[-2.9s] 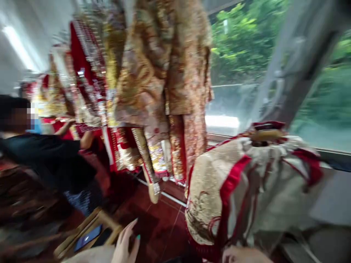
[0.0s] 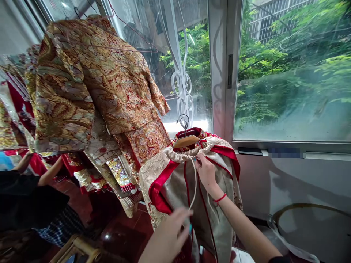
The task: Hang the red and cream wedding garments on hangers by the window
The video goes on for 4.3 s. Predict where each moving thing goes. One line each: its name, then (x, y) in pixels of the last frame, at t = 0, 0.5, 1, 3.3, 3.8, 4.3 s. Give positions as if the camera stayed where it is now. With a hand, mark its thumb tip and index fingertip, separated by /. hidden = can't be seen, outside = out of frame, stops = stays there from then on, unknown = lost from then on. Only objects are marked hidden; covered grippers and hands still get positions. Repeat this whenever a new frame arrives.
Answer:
cream skirt with red trim: (192, 197) (191, 199) (190, 201) outside hidden hidden
left hand: (189, 220)/(197, 211) (192, 158)/(192, 160) (182, 162)/(182, 167) unknown
right hand: (198, 161)/(195, 159) (201, 165)/(196, 167) (202, 188)/(202, 188) unknown

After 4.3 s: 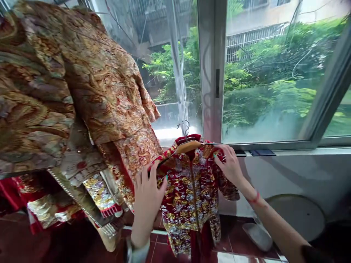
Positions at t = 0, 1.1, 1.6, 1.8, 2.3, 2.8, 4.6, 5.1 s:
red embroidered jacket: (191, 188) (191, 188) (191, 188) (188, 185) (186, 184) (186, 188) outside hidden
light wooden hanger: (188, 146) outside hidden hidden hidden hidden hidden hidden
left hand: (163, 179)/(159, 166) outside unknown
right hand: (216, 158)/(213, 150) outside (193, 246)/(194, 246) (198, 185)/(198, 184) (193, 168)/(197, 172) (225, 231)/(232, 238) unknown

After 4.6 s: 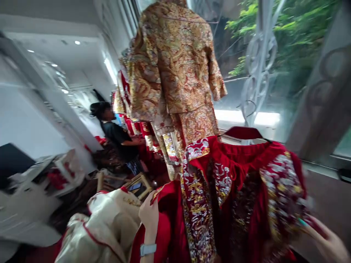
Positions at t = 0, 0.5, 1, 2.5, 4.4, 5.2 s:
red embroidered jacket: (162, 223) (114, 253) outside hidden (153, 186) (153, 186)
red skirt with embroidered panels: (241, 201) (241, 201) hidden (230, 187) (236, 187) (228, 178)
left hand: (156, 198)/(157, 192) (49, 246)/(57, 230) outside (177, 181)/(180, 175) unknown

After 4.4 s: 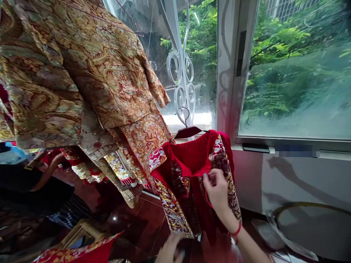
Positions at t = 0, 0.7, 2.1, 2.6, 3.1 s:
red skirt with embroidered panels: (195, 186) (188, 179) (197, 183) (196, 193) (203, 203)
right hand: (206, 172)/(208, 171) (191, 171)/(191, 174) (218, 136)/(219, 137) (220, 153)/(221, 157) (236, 134)/(227, 142)

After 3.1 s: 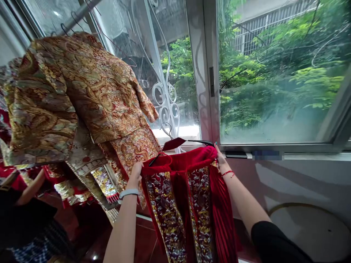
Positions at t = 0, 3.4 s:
right hand: (212, 143)/(206, 150) outside

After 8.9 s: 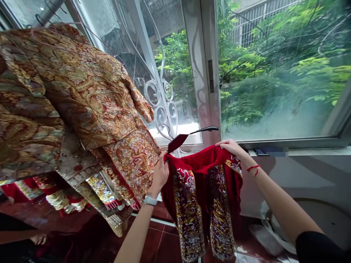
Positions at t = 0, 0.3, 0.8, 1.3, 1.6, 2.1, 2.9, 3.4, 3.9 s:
red skirt with embroidered panels: (203, 201) (199, 200) (189, 203) (193, 203) (193, 200) (184, 193) (191, 216) (182, 212) (174, 204)
dark red hanger with black arms: (178, 142) (177, 145) (171, 147) (173, 146) (173, 145) (175, 146) (172, 147) (172, 148) (170, 146)
left hand: (166, 162)/(166, 150) (163, 163)/(164, 151) (154, 163)/(158, 152) (156, 164)/(161, 151) (157, 163)/(161, 150) (156, 163)/(161, 151) (154, 165)/(159, 152) (152, 169)/(148, 163) (148, 167)/(146, 162)
right hand: (221, 148)/(214, 147) (221, 144)/(216, 145) (225, 147)/(214, 146) (227, 143)/(219, 143) (218, 136)/(216, 139) (228, 142)/(226, 145) (187, 151)/(187, 146) (203, 148)/(198, 147) (191, 162)/(191, 156)

